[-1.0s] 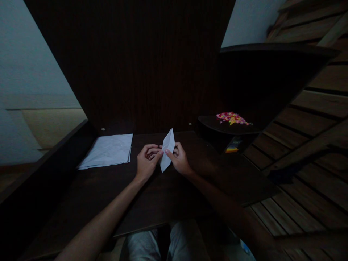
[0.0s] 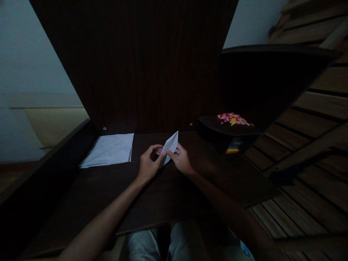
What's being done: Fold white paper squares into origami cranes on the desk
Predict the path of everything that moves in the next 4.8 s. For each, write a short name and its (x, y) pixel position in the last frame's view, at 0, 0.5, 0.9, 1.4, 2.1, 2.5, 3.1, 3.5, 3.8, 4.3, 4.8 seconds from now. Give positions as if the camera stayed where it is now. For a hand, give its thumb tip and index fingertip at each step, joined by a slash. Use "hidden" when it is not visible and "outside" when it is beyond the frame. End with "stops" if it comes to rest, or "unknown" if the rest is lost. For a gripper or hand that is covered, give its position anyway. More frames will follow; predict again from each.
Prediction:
folded white origami paper: (170, 148) (162, 152) (163, 151) (162, 151) (163, 150) (161, 150) (162, 150) (163, 151) (163, 151) (164, 153) (163, 155)
left hand: (166, 154)/(163, 147) (164, 155)/(158, 150) (159, 148)/(164, 150) (163, 150)/(165, 155) (164, 152)/(166, 154) (163, 150)/(165, 151) (163, 152)/(166, 149) (165, 152)/(167, 150) (163, 150)/(165, 150) (163, 150)/(163, 154) (163, 151)/(164, 154)
right hand: (167, 151)/(167, 145) (166, 152)/(166, 147) (166, 151)/(169, 147) (166, 151)/(164, 146) (166, 151)/(166, 151) (165, 153)/(160, 148) (165, 154)/(159, 147) (166, 153)/(161, 148) (166, 150)/(168, 143) (166, 150)/(167, 152) (166, 150)/(167, 152)

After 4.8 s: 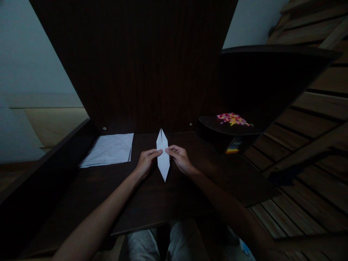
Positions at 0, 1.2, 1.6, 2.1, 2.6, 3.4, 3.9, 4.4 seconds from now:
left hand: (163, 151)/(164, 153) (162, 154)/(161, 149) (162, 155)/(161, 149) (164, 154)/(163, 151) (163, 151)/(163, 152) (164, 153)/(163, 148) (163, 150)/(162, 157) (164, 151)/(160, 147)
right hand: (166, 150)/(166, 152) (171, 152)/(168, 148) (171, 153)/(168, 148) (169, 153)/(168, 150) (167, 150)/(168, 151) (167, 150)/(170, 143) (167, 149)/(167, 154) (167, 149)/(168, 156)

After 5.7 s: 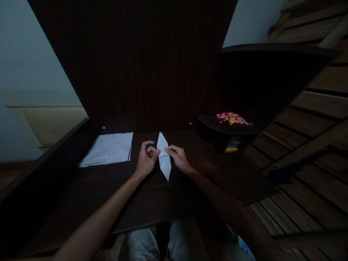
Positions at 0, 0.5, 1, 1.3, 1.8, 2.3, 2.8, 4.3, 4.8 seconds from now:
left hand: (161, 150)/(154, 144) (163, 153)/(161, 145) (161, 151)/(157, 146) (162, 151)/(159, 148) (162, 151)/(161, 151) (159, 150)/(159, 152) (160, 150)/(159, 154) (164, 152)/(160, 154) (162, 150)/(161, 148)
right hand: (165, 149)/(167, 154) (167, 148)/(170, 141) (167, 148)/(169, 143) (167, 148)/(169, 143) (166, 149)/(167, 145) (165, 151)/(166, 145) (164, 152)/(165, 154) (166, 149)/(170, 146) (167, 149)/(168, 145)

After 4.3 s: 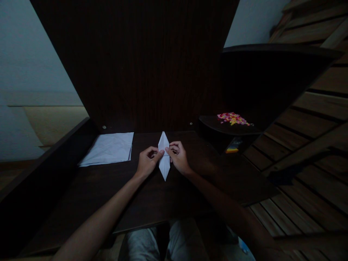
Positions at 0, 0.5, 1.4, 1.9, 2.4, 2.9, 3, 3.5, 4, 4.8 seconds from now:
left hand: (164, 152)/(161, 154) (162, 150)/(161, 148) (161, 150)/(161, 152) (158, 147)/(156, 147) (161, 149)/(160, 146) (161, 151)/(162, 147) (162, 151)/(163, 146) (162, 150)/(159, 145) (159, 149)/(155, 144) (159, 150)/(159, 148)
right hand: (166, 149)/(170, 146) (168, 149)/(169, 145) (169, 149)/(171, 145) (163, 152)/(167, 146) (166, 150)/(165, 146) (166, 151)/(166, 144) (166, 152)/(166, 145) (163, 158)/(158, 151) (168, 152)/(161, 151) (163, 158)/(161, 152)

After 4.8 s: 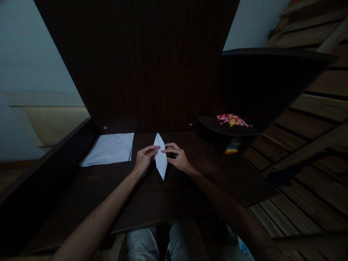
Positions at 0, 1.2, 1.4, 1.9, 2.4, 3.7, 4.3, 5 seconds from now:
left hand: (160, 151)/(160, 148) (164, 157)/(162, 151) (163, 154)/(161, 150) (160, 152)/(160, 148) (162, 153)/(160, 146) (162, 153)/(162, 150) (161, 154)/(162, 151) (157, 153)/(159, 150)

